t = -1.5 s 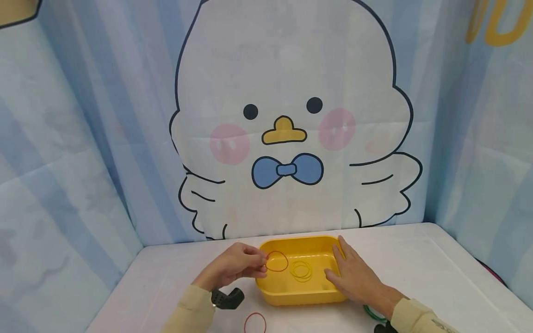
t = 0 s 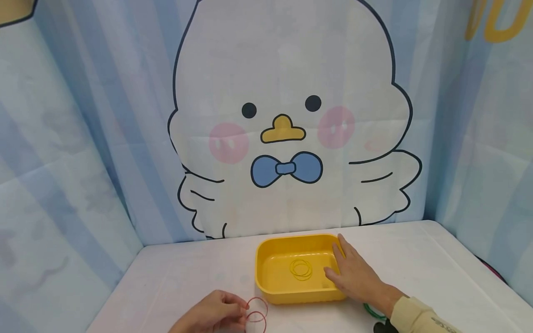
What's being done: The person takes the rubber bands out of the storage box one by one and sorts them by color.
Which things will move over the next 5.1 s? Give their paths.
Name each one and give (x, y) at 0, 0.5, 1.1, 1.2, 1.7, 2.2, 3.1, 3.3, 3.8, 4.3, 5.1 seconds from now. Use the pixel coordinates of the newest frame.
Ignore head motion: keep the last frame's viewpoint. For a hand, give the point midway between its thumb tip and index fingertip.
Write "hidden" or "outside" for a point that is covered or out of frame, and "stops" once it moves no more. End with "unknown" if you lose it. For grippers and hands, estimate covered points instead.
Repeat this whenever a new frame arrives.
red rubber band: (257, 309) (257, 323) stops
left hand: (248, 308) (246, 315) (242, 311) (241, 310) (242, 288) (261, 258) (280, 244) (284, 245) (290, 247) (290, 257) (288, 259)

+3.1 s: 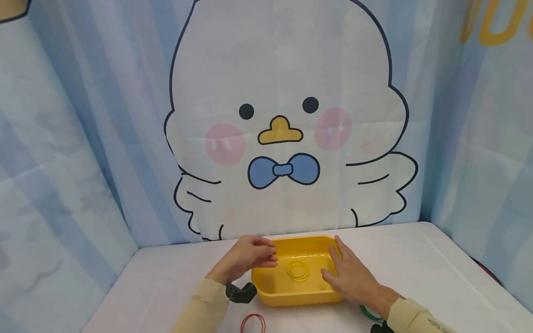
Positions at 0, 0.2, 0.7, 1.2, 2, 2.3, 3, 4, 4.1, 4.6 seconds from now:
left hand: (278, 246) (281, 247) (288, 248) (287, 258) (285, 261) (286, 263) (292, 264) stops

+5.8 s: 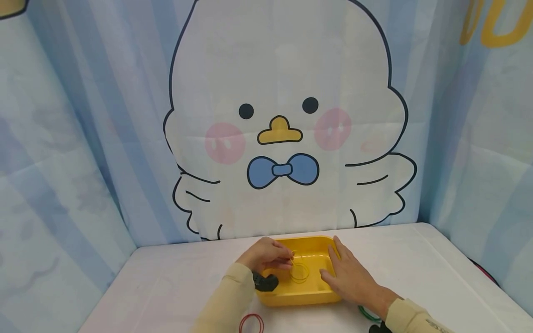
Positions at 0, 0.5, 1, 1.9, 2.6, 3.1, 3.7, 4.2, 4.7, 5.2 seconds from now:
yellow rubber band: (299, 262) (301, 264) (305, 271) (315, 301) (326, 328) (330, 330) hidden hidden hidden hidden
left hand: (294, 253) (297, 255) (300, 260) (310, 286) (322, 318) (323, 329) (317, 330) (311, 321) (306, 295) (297, 266)

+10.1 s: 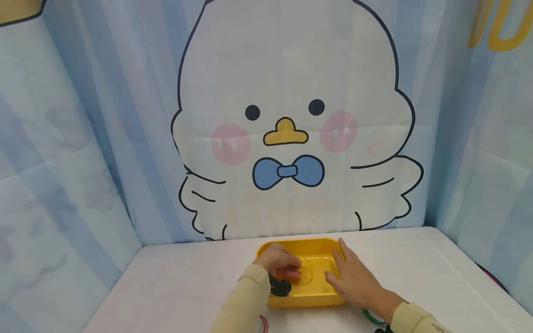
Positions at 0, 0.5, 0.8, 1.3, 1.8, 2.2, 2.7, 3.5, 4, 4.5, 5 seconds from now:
yellow rubber band: (306, 268) (307, 266) (307, 265) (307, 267) (309, 277) (312, 288) (318, 304) (332, 327) hidden hidden hidden
left hand: (301, 261) (302, 258) (302, 257) (302, 257) (305, 266) (307, 274) (313, 290) (325, 322) (327, 329) (322, 328) (314, 320)

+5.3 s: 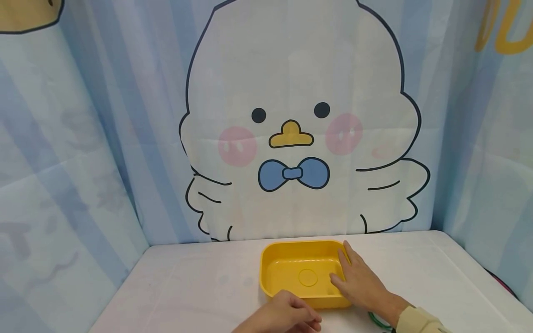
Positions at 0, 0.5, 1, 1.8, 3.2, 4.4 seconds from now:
left hand: (318, 316) (312, 288) (308, 273) (304, 259) (294, 263) (299, 269)

